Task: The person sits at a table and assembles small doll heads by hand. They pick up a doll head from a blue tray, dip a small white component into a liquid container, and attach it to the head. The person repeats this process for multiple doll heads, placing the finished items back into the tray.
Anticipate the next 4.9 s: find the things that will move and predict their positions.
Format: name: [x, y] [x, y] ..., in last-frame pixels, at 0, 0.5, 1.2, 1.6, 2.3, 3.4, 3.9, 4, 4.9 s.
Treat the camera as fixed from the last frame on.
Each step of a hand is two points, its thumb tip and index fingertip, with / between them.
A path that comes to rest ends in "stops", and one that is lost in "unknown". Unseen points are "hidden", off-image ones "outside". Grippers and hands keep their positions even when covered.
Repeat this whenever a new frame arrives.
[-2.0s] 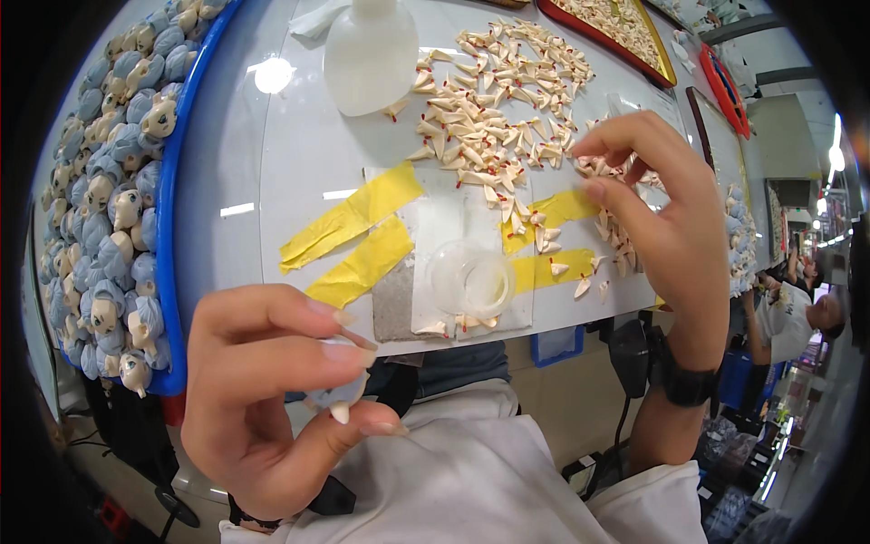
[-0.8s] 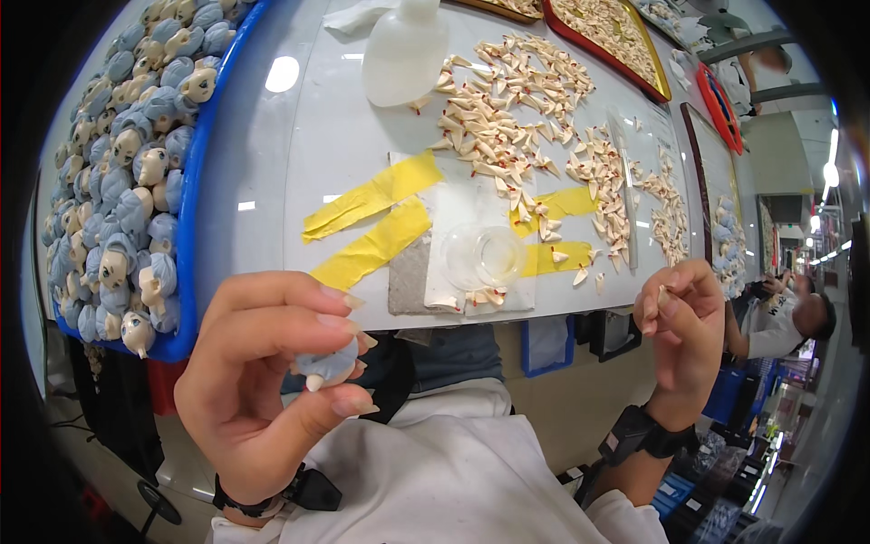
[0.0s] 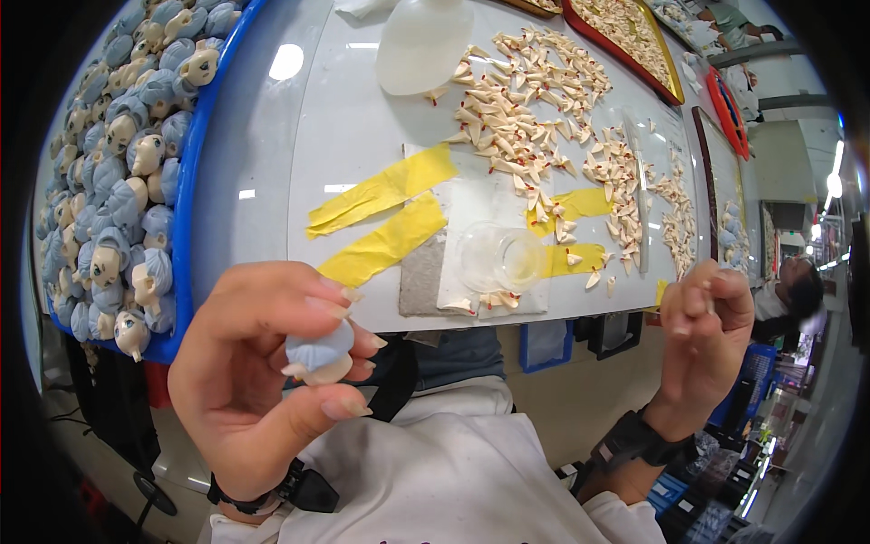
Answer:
blue-haired doll head: [319, 350] [313, 360] [380, 400] [414, 394] [432, 416] [734, 259] hidden hidden hidden
small white doll ear with red tip: [683, 276] [603, 246] [524, 269] [560, 363] [458, 418] hidden hidden hidden hidden
left hand: [378, 414]/[313, 306] [380, 433]/[306, 349] [410, 480]/[368, 382] [452, 486]/[366, 359] [458, 493]/[394, 353] unknown
right hand: [722, 331]/[711, 279] [607, 251]/[632, 231] [551, 276]/[563, 267] [546, 387]/[590, 351] [462, 409]/[494, 425] [730, 259]/[734, 243] [684, 224]/[686, 218] [688, 227]/[692, 221] [716, 234]/[722, 222]

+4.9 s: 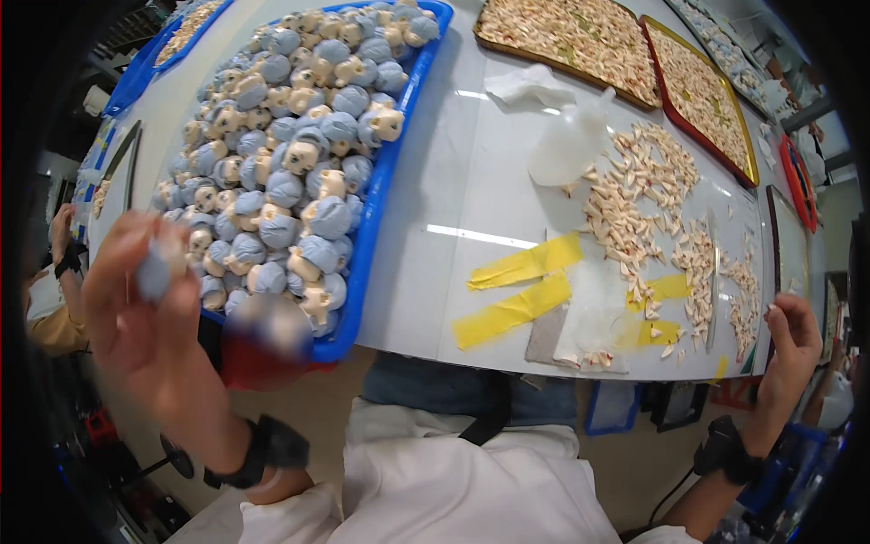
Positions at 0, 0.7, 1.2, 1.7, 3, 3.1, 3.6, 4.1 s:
blue-haired doll head: [159, 268] [518, 397] [539, 417] [575, 418] [488, 397] [491, 393] [518, 398] [549, 393]
small white doll ear with red tip: hidden [619, 340] [584, 455] [587, 449] [493, 412] [480, 409] hidden hidden
small white doll ear with red tip: hidden hidden hidden hidden [753, 293] [747, 308] [631, 333] [603, 406]
left hand: [171, 281]/[138, 225] [536, 436]/[523, 371] [547, 464]/[550, 391] [585, 467]/[579, 420] [505, 431]/[492, 367] [518, 444]/[499, 364] [531, 477]/[512, 417] [572, 439]/[532, 342]
right hand: [772, 311]/[778, 300] [652, 328]/[655, 314] [588, 438]/[620, 431] [585, 424]/[610, 438] [756, 295]/[761, 281] [745, 316]/[757, 301] [648, 340]/[652, 335] [604, 410]/[627, 400]

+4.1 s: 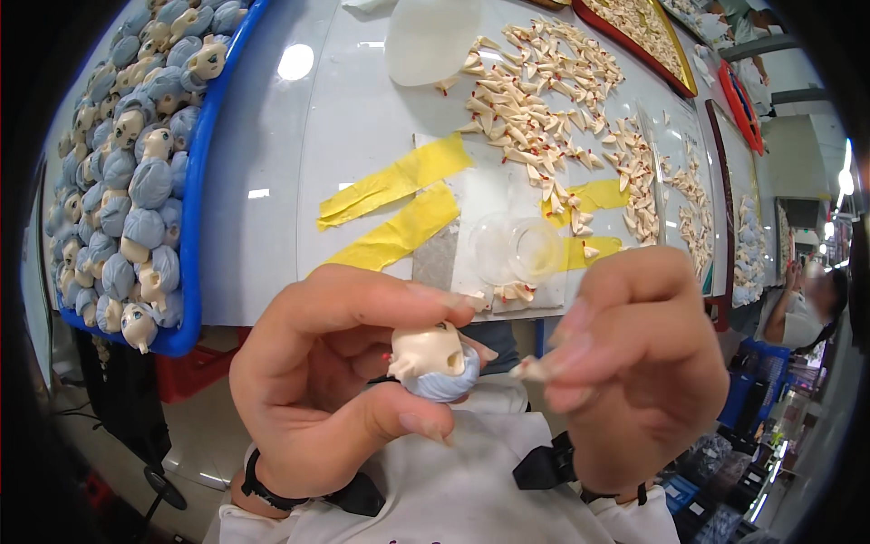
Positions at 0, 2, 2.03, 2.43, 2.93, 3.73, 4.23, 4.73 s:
blue-haired doll head: hidden hidden hidden hidden [67, 186] hidden [332, 450] [397, 357]
small white doll ear with red tip: hidden hidden hidden hidden hidden hidden [716, 243] [657, 231]
left hand: [479, 437]/[404, 285] [115, 149]/[120, 91] [117, 138]/[125, 87] [78, 161]/[75, 121] [85, 182]/[86, 146] unknown
right hand: [534, 374]/[567, 355] [701, 214]/[703, 208] [702, 216]/[704, 211] [701, 217]/[704, 208] [702, 212]/[705, 206] [727, 216]/[725, 197] [719, 250]/[726, 237] [660, 238]/[685, 213]

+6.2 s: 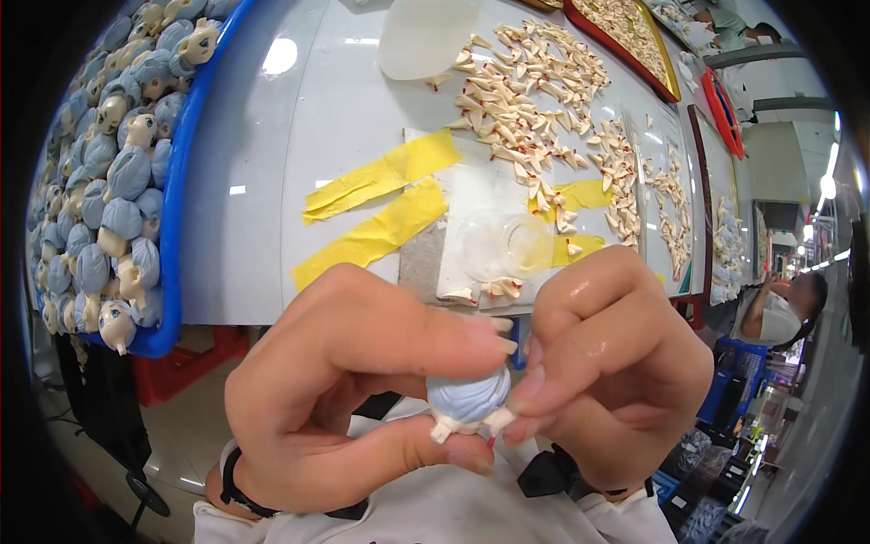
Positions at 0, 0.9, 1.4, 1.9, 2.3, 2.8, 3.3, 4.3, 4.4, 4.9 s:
blue-haired doll head: [468, 394] [351, 335] [355, 328] [341, 346] [324, 336] [364, 349] [383, 359] [443, 388] [440, 391] [722, 279]
small white doll ear with red tip: [499, 422] [359, 357] [361, 345] [346, 360] [308, 335] hidden hidden hidden hidden hidden
small white doll ear with red tip: hidden hidden hidden [669, 155] [672, 170] [546, 237] [539, 256] [481, 390] [481, 393] hidden
left hand: [483, 449]/[457, 352] [433, 426]/[328, 277] [427, 413]/[336, 271] [411, 419]/[326, 287] [385, 397]/[311, 269] [409, 456]/[370, 375] [436, 433]/[370, 280] [499, 454]/[421, 313] [483, 437]/[421, 327] [477, 444]/[465, 416]
right hand: [493, 410]/[542, 397] [624, 189]/[623, 173] [653, 174]/[651, 157] [687, 162]/[686, 149] [678, 180]/[688, 164] [578, 250]/[580, 238] [574, 259]/[578, 249] [507, 432]/[549, 369] [537, 448]/[593, 322] [738, 295]/[724, 240]

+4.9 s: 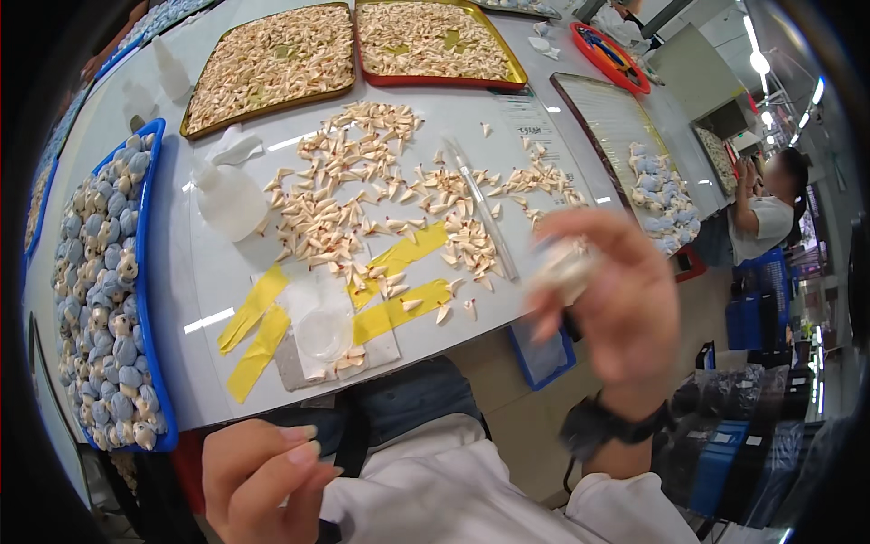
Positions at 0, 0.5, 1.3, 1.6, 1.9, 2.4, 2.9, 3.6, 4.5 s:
blue-haired doll head: hidden hidden hidden [46, 264] [126, 472] [253, 480] [294, 442] [288, 434] [339, 456]
small white doll ear with red tip: hidden hidden hidden hidden [492, 185] [479, 219] [455, 282] [346, 321] [338, 461]
left hand: [345, 477]/[293, 453] [84, 450]/[62, 419] [81, 286]/[75, 276] unknown
right hand: [592, 276]/[551, 224] [648, 196]/[648, 193] [616, 185]/[613, 169] [518, 188]/[513, 171] [514, 184]/[513, 171] [600, 173]/[582, 142] [463, 288]/[465, 267] [370, 311]/[347, 296] [350, 437]/[333, 444]

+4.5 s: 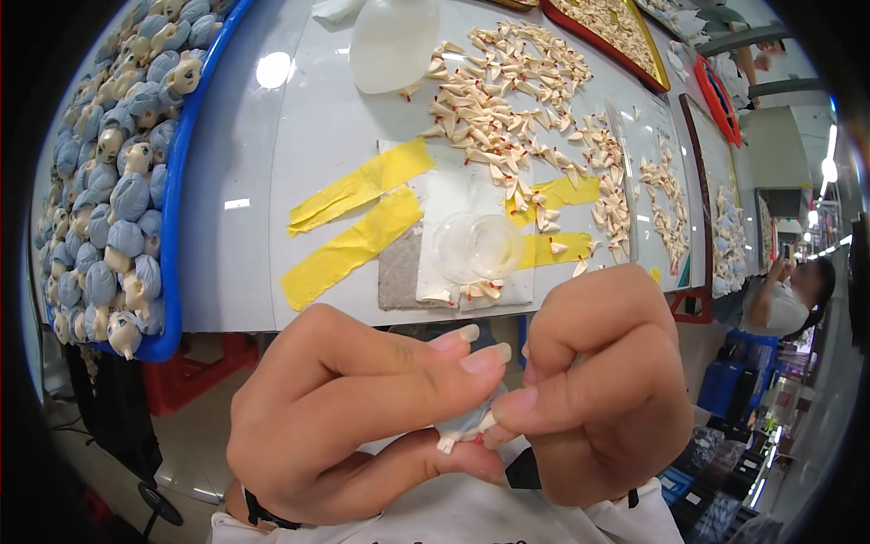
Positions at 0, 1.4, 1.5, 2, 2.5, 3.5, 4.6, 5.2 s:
blue-haired doll head: [469, 415] [373, 360] [364, 349] [378, 366] [382, 333] [431, 390] [440, 421] [459, 423]
small white doll ear with red tip: [488, 424] [395, 373] [381, 366] [351, 376] hidden hidden hidden hidden
small white doll ear with red tip: hidden [554, 145] [569, 119] [678, 239] [554, 227] [460, 384] [466, 420] [465, 449]
left hand: [488, 470]/[459, 369] [411, 400]/[357, 323] [424, 396]/[358, 309] [438, 427]/[387, 322] [427, 425]/[384, 364] [461, 467]/[404, 345] [463, 435]/[421, 392] [458, 430]/[449, 411]
right hand: [489, 389]/[520, 403] [573, 136]/[582, 124] [589, 120]/[596, 117] [666, 256]/[671, 217] [571, 246]/[589, 220] [449, 400]/[493, 392] [443, 438]/[491, 438] [460, 446]/[484, 454]

